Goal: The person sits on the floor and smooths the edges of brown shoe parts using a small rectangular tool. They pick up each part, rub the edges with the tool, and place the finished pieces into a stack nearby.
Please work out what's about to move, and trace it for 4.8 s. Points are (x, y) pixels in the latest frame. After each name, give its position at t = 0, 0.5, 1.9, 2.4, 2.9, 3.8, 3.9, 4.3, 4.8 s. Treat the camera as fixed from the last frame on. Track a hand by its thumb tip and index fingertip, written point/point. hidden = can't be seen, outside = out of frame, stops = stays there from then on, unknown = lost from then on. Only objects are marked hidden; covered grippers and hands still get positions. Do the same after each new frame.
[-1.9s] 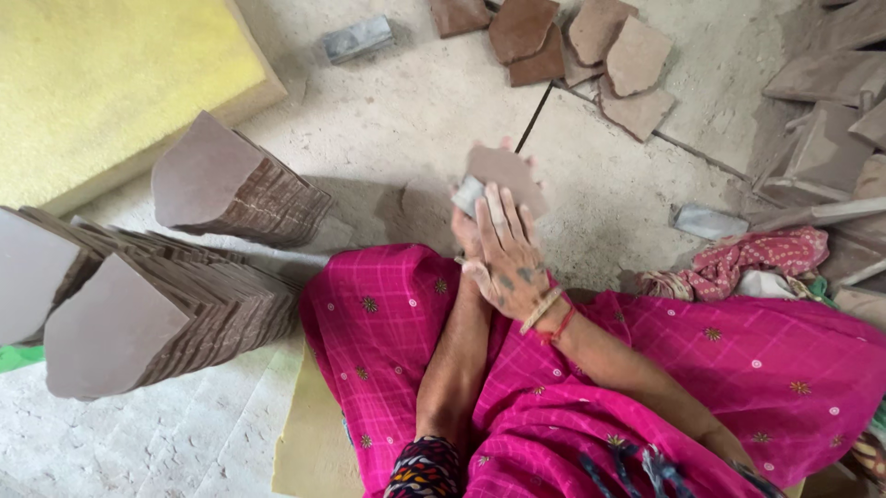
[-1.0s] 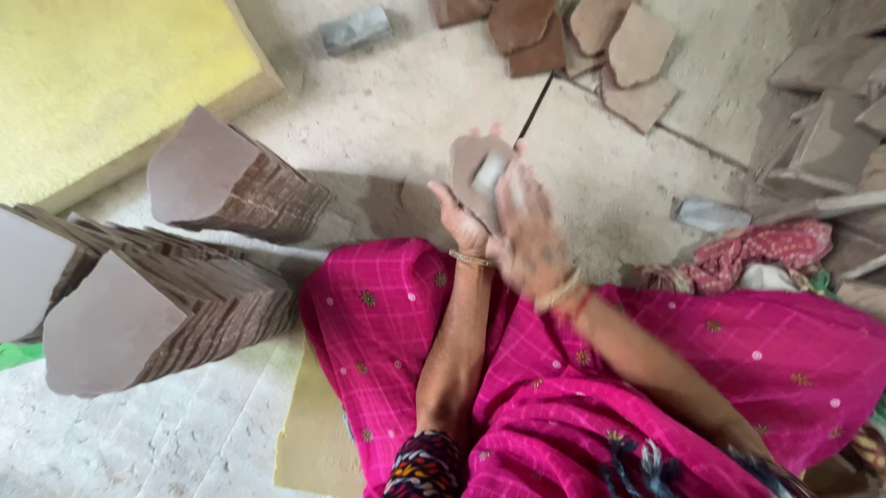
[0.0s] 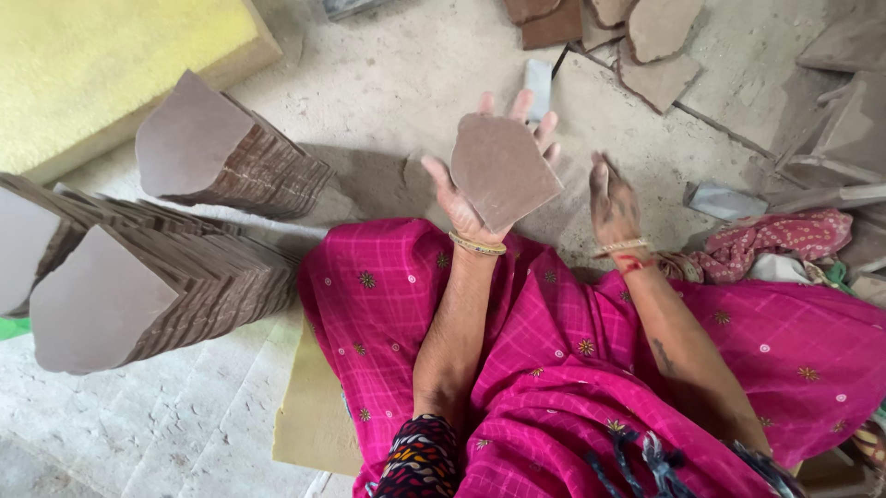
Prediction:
light brown shield-shaped piece: (501, 170) (478, 176) (203, 141) (185, 134) stops
small grey rectangular sanding block: (537, 89) (537, 89) (537, 89) (537, 89) (528, 104) (541, 16) (540, 44) (520, 69) (560, 156)
dark brown shield-shaped piece: (530, 6) (530, 6) (530, 6) (530, 6) (530, 6) (509, 14) (508, 31) (515, 60) (540, 161)
left hand: (416, 163)/(486, 96) (427, 155)/(475, 119) (437, 127)/(472, 109) (414, 146)/(439, 133) (420, 136)/(436, 134) (467, 142)/(478, 148) (466, 140)/(478, 145) (470, 136)/(481, 139) (503, 124)/(507, 124)
right hand: (598, 163)/(595, 149) (491, 219)/(518, 138) (317, 167)/(229, 67) (396, 113)/(385, 37) (519, 101)/(557, 70) (534, 10)/outside (536, 45)/(548, 27) (511, 69)/(517, 55) (556, 152)/(567, 147)

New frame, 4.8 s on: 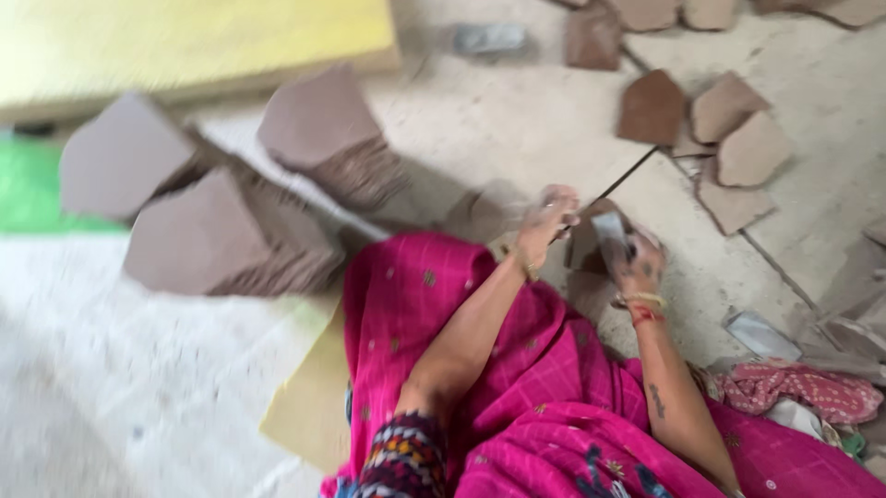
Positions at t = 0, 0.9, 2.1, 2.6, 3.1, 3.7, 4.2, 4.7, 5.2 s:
small grey rectangular sanding block: (612, 238) (614, 277) (578, 233) (624, 230) (589, 253) (614, 209) (622, 262) (634, 217) (580, 239)
dark brown shield-shaped piece: (598, 238) (615, 244) (610, 245) (609, 241) (622, 243) (618, 240) (620, 243) (617, 241) (625, 241)
left hand: (569, 192)/(572, 192) (588, 270)/(588, 249) (545, 275)/(549, 214) (546, 281)/(568, 228) (545, 259)/(553, 218) (546, 258)/(552, 214) (555, 264)/(553, 217) (556, 261)/(553, 212) (536, 244)/(549, 210)
right hand: (608, 232)/(619, 232) (623, 288)/(625, 267) (561, 269)/(585, 237) (571, 267)/(612, 249) (566, 278)/(592, 246) (574, 254)/(604, 222) (581, 277)/(627, 257) (583, 262)/(616, 234) (565, 276)/(594, 231)

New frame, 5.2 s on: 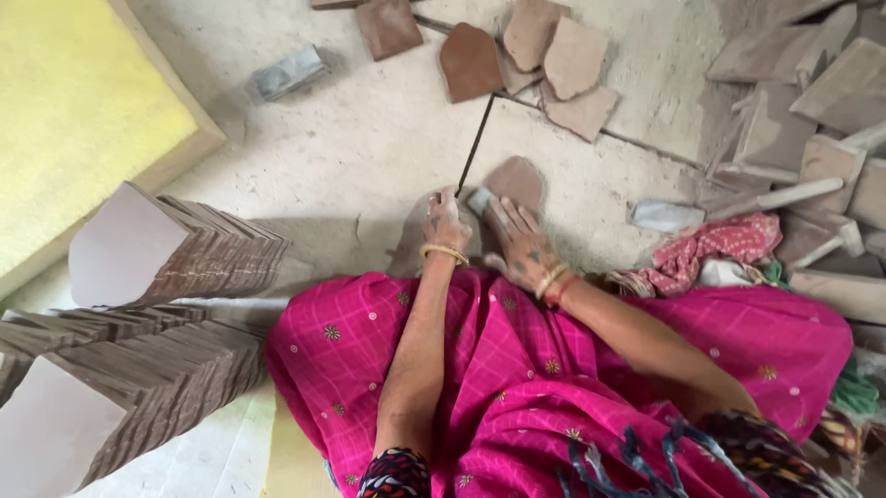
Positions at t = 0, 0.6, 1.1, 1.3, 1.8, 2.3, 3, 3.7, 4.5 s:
small grey rectangular sanding block: (483, 203) (509, 167) (496, 222) (502, 228) (503, 209) (483, 199) (522, 188) (542, 175) (480, 216)
dark brown shield-shaped piece: (514, 190) (507, 194) (512, 190) (516, 192) (510, 203) (513, 205) (507, 203) (515, 205) (516, 210)
left hand: (458, 223)/(453, 187) (462, 205)/(458, 187) (483, 187)/(512, 151) (500, 199)/(540, 182) (493, 240)/(470, 202) (478, 214)/(458, 203) (490, 232)/(482, 200) (496, 253)/(487, 234) (453, 257)/(441, 225)
right hand: (492, 241)/(497, 188) (493, 220)/(510, 169) (490, 274)/(501, 228) (504, 257)/(506, 222) (510, 242)/(511, 213) (482, 241)/(494, 196) (495, 239)/(524, 198) (505, 230)/(535, 195) (489, 262)/(492, 204)

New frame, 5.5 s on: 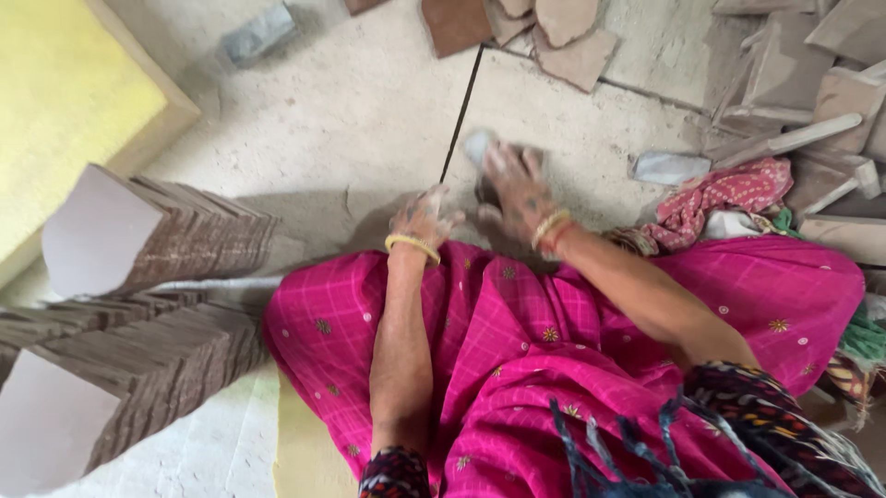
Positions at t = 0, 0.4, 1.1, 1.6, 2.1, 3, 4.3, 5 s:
small grey rectangular sanding block: (482, 148) (482, 147) (497, 173) (478, 129) (484, 154) (499, 167) (490, 131) (493, 149)
dark brown shield-shaped piece: (509, 177) (511, 177) (516, 178) (492, 154) (506, 154) (505, 153) (491, 155) (511, 169)
left hand: (460, 215)/(442, 184) (465, 219)/(445, 177) (479, 219)/(491, 135) (471, 193)/(437, 124) (445, 173)/(391, 124) (446, 163)/(425, 129) (453, 172)/(434, 114) (470, 204)/(458, 129)
right hand: (476, 218)/(488, 160) (478, 213)/(492, 155) (488, 221)/(507, 173) (477, 180)/(484, 133) (471, 197)/(481, 148) (461, 204)/(480, 152) (472, 194)/(486, 146) (478, 195)/(487, 147)

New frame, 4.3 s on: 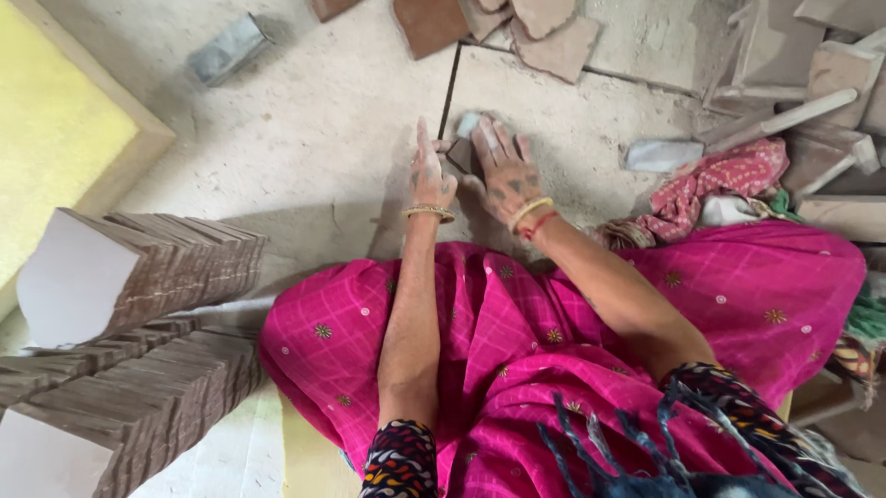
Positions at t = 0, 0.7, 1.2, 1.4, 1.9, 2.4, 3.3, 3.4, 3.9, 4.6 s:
small grey rectangular sanding block: (476, 127) (480, 146) (501, 151) (506, 198) (515, 127) (510, 173) (531, 154) (523, 161) (538, 153) (488, 159)
dark brown shield-shaped piece: (479, 152) (500, 165) (505, 168) (516, 171) (499, 154) (493, 153) (461, 140) (451, 144) (489, 161) (482, 170)
left hand: (442, 171)/(417, 113) (462, 202)/(443, 127) (457, 191)/(462, 118) (471, 200)/(496, 129) (468, 199)/(435, 120) (476, 202)/(446, 132) (475, 159)/(421, 118) (458, 148)/(419, 125) (473, 171)/(468, 153) (483, 175)/(484, 166)
right hand: (462, 193)/(473, 142) (469, 194)/(474, 144) (467, 207)/(479, 155) (485, 243)/(488, 194) (478, 175)/(484, 127) (481, 203)/(491, 154) (543, 153)/(544, 146) (536, 155)/(537, 144) (543, 166)/(544, 147) (519, 175)/(495, 151)

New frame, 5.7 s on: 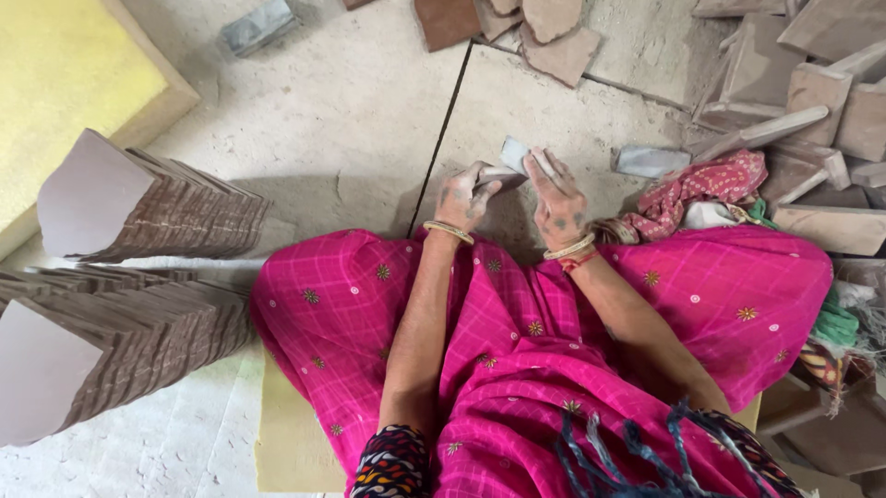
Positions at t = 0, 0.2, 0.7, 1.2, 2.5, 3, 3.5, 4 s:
small grey rectangular sanding block: (519, 156) (495, 160) (505, 148) (488, 161) (496, 176) stops
dark brown shield-shaped piece: (500, 177) (492, 185) (496, 177) (482, 189) (487, 195) stops
left hand: (494, 184)/(486, 175) (500, 184)/(499, 172) (496, 184)/(489, 176) (481, 200)/(475, 191) (489, 208)/(485, 196) (498, 215)/(493, 197) (504, 210)/(495, 198) (506, 198)/(498, 194)
right hand: (549, 185)/(531, 156) (526, 193)/(508, 163) (534, 181)/(519, 154) (507, 182)/(499, 158) (500, 196)/(500, 178) (495, 191)/(502, 164) (492, 190)/(500, 169) (496, 173)/(508, 149)

